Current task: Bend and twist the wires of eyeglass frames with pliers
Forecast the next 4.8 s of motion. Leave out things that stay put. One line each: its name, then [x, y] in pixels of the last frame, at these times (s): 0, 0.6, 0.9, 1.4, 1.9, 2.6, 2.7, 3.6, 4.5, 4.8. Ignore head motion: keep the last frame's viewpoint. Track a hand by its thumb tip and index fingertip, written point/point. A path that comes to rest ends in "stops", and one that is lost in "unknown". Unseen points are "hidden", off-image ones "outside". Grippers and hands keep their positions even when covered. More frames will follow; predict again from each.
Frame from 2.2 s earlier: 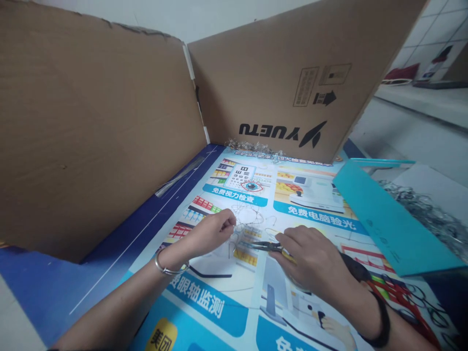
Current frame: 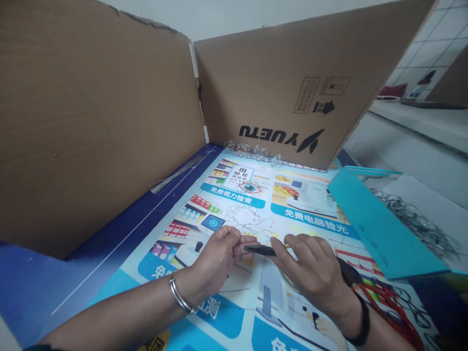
yellow-handled needle-nose pliers: [270, 252] [270, 253] [270, 254] [270, 257] [272, 251] [258, 256] [258, 256] [258, 256] [259, 257] [261, 258]
left hand: [243, 230]/[239, 237] [245, 231]/[240, 239] [248, 229]/[242, 240] [251, 232]/[244, 238] [249, 226]/[245, 234] [249, 231]/[248, 240] [249, 233]/[248, 241] [249, 231]/[249, 242] [247, 228]/[247, 236] [249, 235]/[252, 241]
right hand: [279, 254]/[272, 244] [280, 255]/[272, 246] [275, 256]/[273, 246] [271, 262]/[278, 262] [272, 254]/[274, 243] [271, 257]/[262, 248] [271, 257]/[263, 247] [270, 257]/[261, 249] [261, 262]/[263, 248] [260, 262]/[263, 255]

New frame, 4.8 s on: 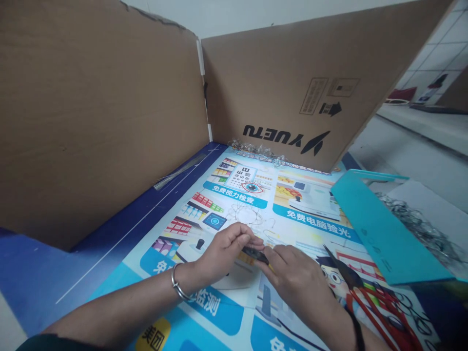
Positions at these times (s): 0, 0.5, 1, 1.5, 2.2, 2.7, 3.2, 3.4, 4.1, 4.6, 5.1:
yellow-handled needle-nose pliers: [263, 257] [269, 249] [268, 250] [268, 250] [269, 249] [273, 248] [274, 244] [275, 245] [277, 246] [276, 247] [273, 250]
thin silver eyeglass wire: [247, 245] [234, 219] hidden hidden hidden hidden hidden hidden hidden hidden hidden
thin silver eyeglass wire: hidden hidden hidden [231, 233] [235, 234] [247, 236] [247, 233] [249, 232] [246, 234] [246, 233] [245, 240]
left hand: [252, 234]/[254, 240] [230, 210]/[231, 215] [223, 224]/[223, 230] [227, 232]/[223, 238] [227, 231]/[228, 235] [240, 234]/[247, 228] [248, 235]/[243, 237] [249, 232]/[244, 237] [243, 225]/[238, 228] [245, 227]/[249, 224] [247, 229]/[244, 234]
right hand: [262, 261]/[265, 255] [267, 252]/[271, 243] [269, 253]/[271, 243] [268, 253]/[270, 244] [269, 253]/[271, 244] [272, 250]/[274, 241] [275, 248]/[276, 241] [275, 248]/[276, 240] [277, 249]/[278, 238] [276, 250]/[276, 238] [275, 254]/[275, 240]

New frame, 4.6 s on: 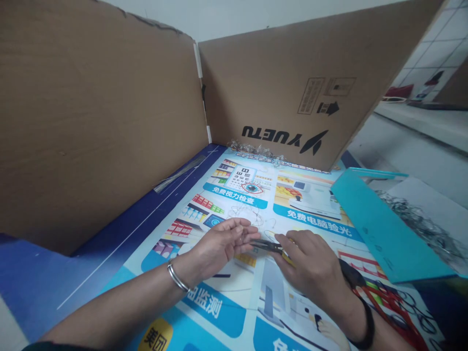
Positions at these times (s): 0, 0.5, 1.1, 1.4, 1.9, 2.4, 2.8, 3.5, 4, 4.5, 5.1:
yellow-handled needle-nose pliers: [276, 248] [273, 250] [271, 254] [269, 254] [269, 256] [270, 256] [271, 253] [260, 258] [260, 259] [260, 259] [267, 268]
thin silver eyeglass wire: [246, 234] [245, 241] [244, 244] [244, 245] [245, 245] [247, 245] [247, 243] [248, 248] [247, 248] [248, 248] [250, 258]
left hand: [245, 227]/[249, 224] [247, 230]/[244, 235] [251, 233]/[246, 243] [251, 235]/[248, 246] [252, 233]/[249, 246] [250, 236]/[250, 246] [249, 232]/[250, 242] [251, 236]/[251, 248] [250, 237]/[251, 249] [248, 237]/[251, 248] [249, 252]/[255, 258]
right hand: [277, 251]/[276, 239] [276, 254]/[275, 240] [279, 256]/[273, 245] [280, 257]/[272, 246] [280, 258]/[273, 248] [271, 259]/[273, 253] [273, 257]/[275, 249] [274, 259]/[264, 250] [274, 260]/[264, 251] [274, 261]/[265, 250] [269, 271]/[272, 269]

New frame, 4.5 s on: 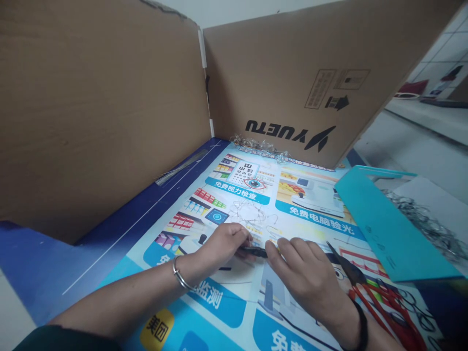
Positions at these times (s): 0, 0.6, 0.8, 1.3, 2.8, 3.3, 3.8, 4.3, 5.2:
yellow-handled needle-nose pliers: [263, 253] [269, 263] [267, 259] [270, 249] [271, 251] [271, 248] [274, 248] [275, 247] [269, 252]
thin silver eyeglass wire: [250, 243] [252, 252] [251, 249] [219, 212] hidden hidden hidden hidden hidden
thin silver eyeglass wire: hidden hidden hidden hidden [234, 236] [238, 233] [247, 232] [249, 236] [241, 242]
left hand: [250, 231]/[253, 243] [251, 247]/[257, 253] [250, 244]/[255, 247] [215, 210]/[214, 216] [227, 238]/[225, 240] [233, 232]/[238, 231] [245, 229]/[247, 225] [249, 237]/[251, 232] [242, 227]/[239, 237]
right hand: [276, 256]/[267, 245] [271, 266]/[274, 264] [269, 263]/[271, 258] [273, 253]/[272, 243] [272, 253]/[274, 247] [272, 252]/[275, 245] [271, 251]/[273, 245] [274, 250]/[274, 251] [278, 254]/[272, 243]

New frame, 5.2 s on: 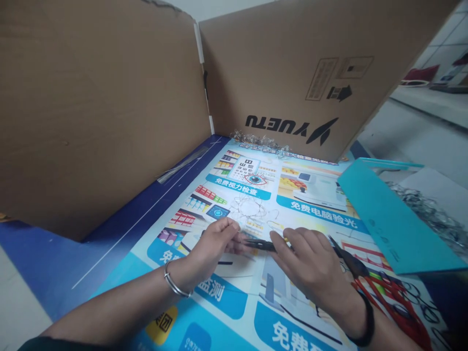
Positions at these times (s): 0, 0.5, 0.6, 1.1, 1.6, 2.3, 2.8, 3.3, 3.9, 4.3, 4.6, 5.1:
yellow-handled needle-nose pliers: [269, 247] [267, 249] [267, 249] [267, 251] [267, 251] [270, 249] [257, 254] [256, 255] [257, 255] [260, 259] [261, 268] [263, 266]
thin silver eyeglass wire: [241, 237] [241, 241] [241, 241] [241, 242] [242, 242] [243, 238] [243, 245] [242, 245] [242, 246] [246, 245] [247, 257] [225, 214]
left hand: [242, 222]/[239, 232] [245, 226]/[243, 238] [246, 227]/[242, 238] [248, 228]/[243, 242] [247, 227]/[242, 238] [244, 224]/[245, 233] [249, 233]/[249, 243] [250, 234]/[249, 245] [251, 235]/[249, 247] [246, 236]/[250, 247] [243, 256]/[252, 257] [220, 208]/[225, 210]
right hand: [278, 249]/[272, 237] [280, 251]/[270, 240] [279, 251]/[270, 240] [283, 251]/[269, 243] [278, 251]/[270, 242] [271, 253]/[272, 241] [272, 256]/[262, 245] [270, 256]/[261, 245] [270, 257]/[260, 246] [266, 261]/[265, 253] [262, 270]/[264, 266] [266, 269]/[263, 257]

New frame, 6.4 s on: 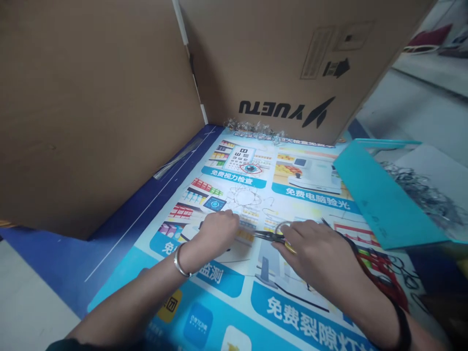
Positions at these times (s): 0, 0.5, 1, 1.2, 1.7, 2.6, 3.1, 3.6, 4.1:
yellow-handled needle-nose pliers: [277, 238] [285, 230] [286, 229] [296, 231] [280, 264] [289, 272] [281, 272] [280, 272] [281, 249]
thin silver eyeglass wire: [241, 226] [244, 222] [247, 217] [251, 222] [262, 252] [270, 262] [269, 272] [270, 272] [242, 232]
left hand: [229, 226]/[231, 226] [233, 224]/[234, 229] [243, 219]/[248, 217] [244, 223]/[251, 223] [251, 253]/[260, 254] [267, 268]/[271, 263] [268, 269]/[281, 275] [268, 272]/[276, 274] [238, 215]/[239, 224]
right hand: [280, 241]/[285, 235] [287, 233]/[294, 234] [286, 235]/[287, 226] [292, 238]/[288, 232] [267, 269]/[273, 257] [275, 270]/[275, 270] [268, 275]/[269, 278] [270, 273]/[275, 259] [281, 253]/[279, 239]

